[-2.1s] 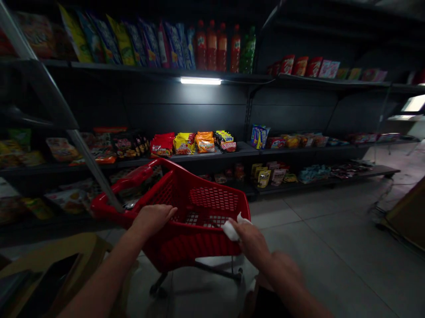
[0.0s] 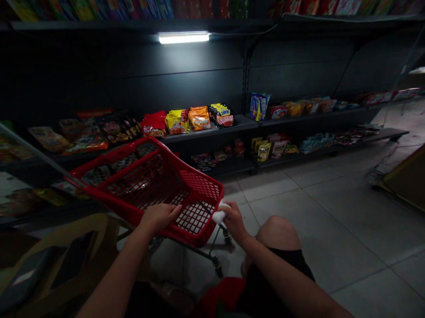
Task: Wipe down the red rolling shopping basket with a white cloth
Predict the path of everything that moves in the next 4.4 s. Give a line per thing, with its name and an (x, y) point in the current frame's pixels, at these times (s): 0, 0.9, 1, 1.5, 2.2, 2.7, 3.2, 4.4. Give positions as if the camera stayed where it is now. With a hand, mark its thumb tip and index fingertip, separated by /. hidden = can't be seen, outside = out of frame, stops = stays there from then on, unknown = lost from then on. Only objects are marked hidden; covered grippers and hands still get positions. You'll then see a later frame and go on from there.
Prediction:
red rolling shopping basket: (167, 194) (164, 190) (162, 189) (162, 188) (163, 183) (163, 182) (161, 182) (159, 185)
white cloth: (220, 214) (223, 206) (215, 226) (219, 214) (215, 230) (224, 211) (228, 196) (225, 204)
right hand: (223, 216)/(217, 209) (221, 209)/(221, 205) (212, 228)/(215, 224) (216, 216)/(218, 209) (214, 228)/(214, 223) (222, 213)/(223, 209) (227, 196)/(228, 194) (223, 208)/(222, 203)

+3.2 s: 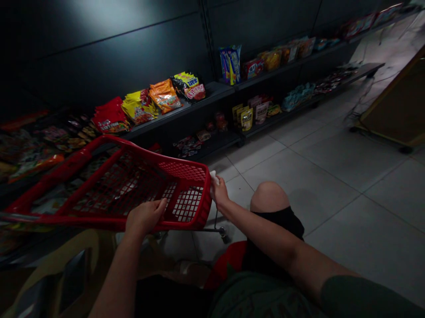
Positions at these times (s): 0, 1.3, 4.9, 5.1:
red rolling shopping basket: (131, 185) (129, 190) (138, 192) (152, 189)
white cloth: (214, 178) (211, 188) (211, 209) (214, 206)
right hand: (213, 179)/(215, 176) (210, 193)/(208, 188) (212, 218)/(208, 211) (210, 214)/(211, 209)

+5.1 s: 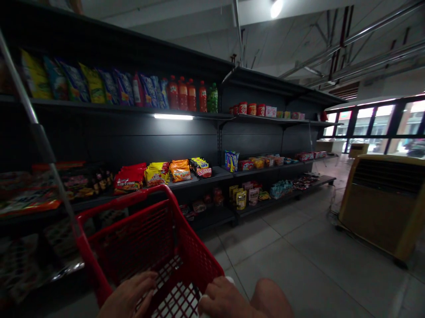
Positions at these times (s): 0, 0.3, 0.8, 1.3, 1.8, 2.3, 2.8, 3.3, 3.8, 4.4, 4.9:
red rolling shopping basket: (147, 261) (157, 270) (159, 259) (160, 260) (154, 268) (154, 283) (150, 270) (156, 266) (152, 269) (158, 260) (167, 251)
white cloth: (206, 303) outside outside (193, 254) outside (185, 206) outside (207, 310) (196, 281) (196, 272) (200, 298)
left hand: (151, 291)/(157, 283) (165, 299)/(167, 304) (161, 314)/outside outside outside outside outside outside outside outside outside
right hand: (199, 317)/(202, 307) outside outside (201, 255)/(190, 258) outside (190, 213)/(182, 208) outside (213, 317)/(209, 301) (195, 298)/(190, 289) (192, 284)/(189, 277) outside

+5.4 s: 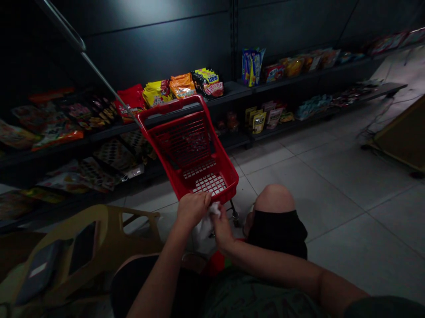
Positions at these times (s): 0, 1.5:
red rolling shopping basket: (191, 157) (178, 169)
white cloth: (208, 221) (206, 230)
left hand: (209, 197)/(208, 198) (208, 208)/(206, 211)
right hand: (203, 217)/(204, 208) (204, 221)/(201, 224)

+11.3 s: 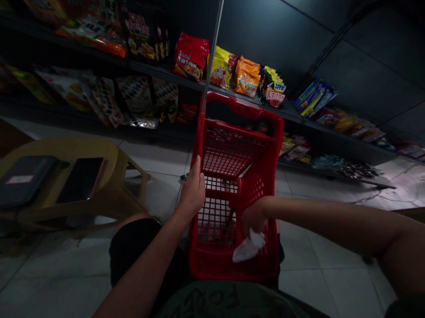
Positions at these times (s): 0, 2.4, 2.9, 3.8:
red rolling shopping basket: (232, 190) (254, 199) (247, 175) (239, 161)
white cloth: (249, 246) (300, 131) (386, 87) (284, 57)
left hand: (202, 174)/(199, 155) (228, 126)/(219, 104) (247, 66)/(235, 57) (226, 125)/(221, 107)
right hand: (258, 222)/(250, 232) (283, 112)/(276, 115) (394, 93)/(424, 73) (266, 77)/(258, 66)

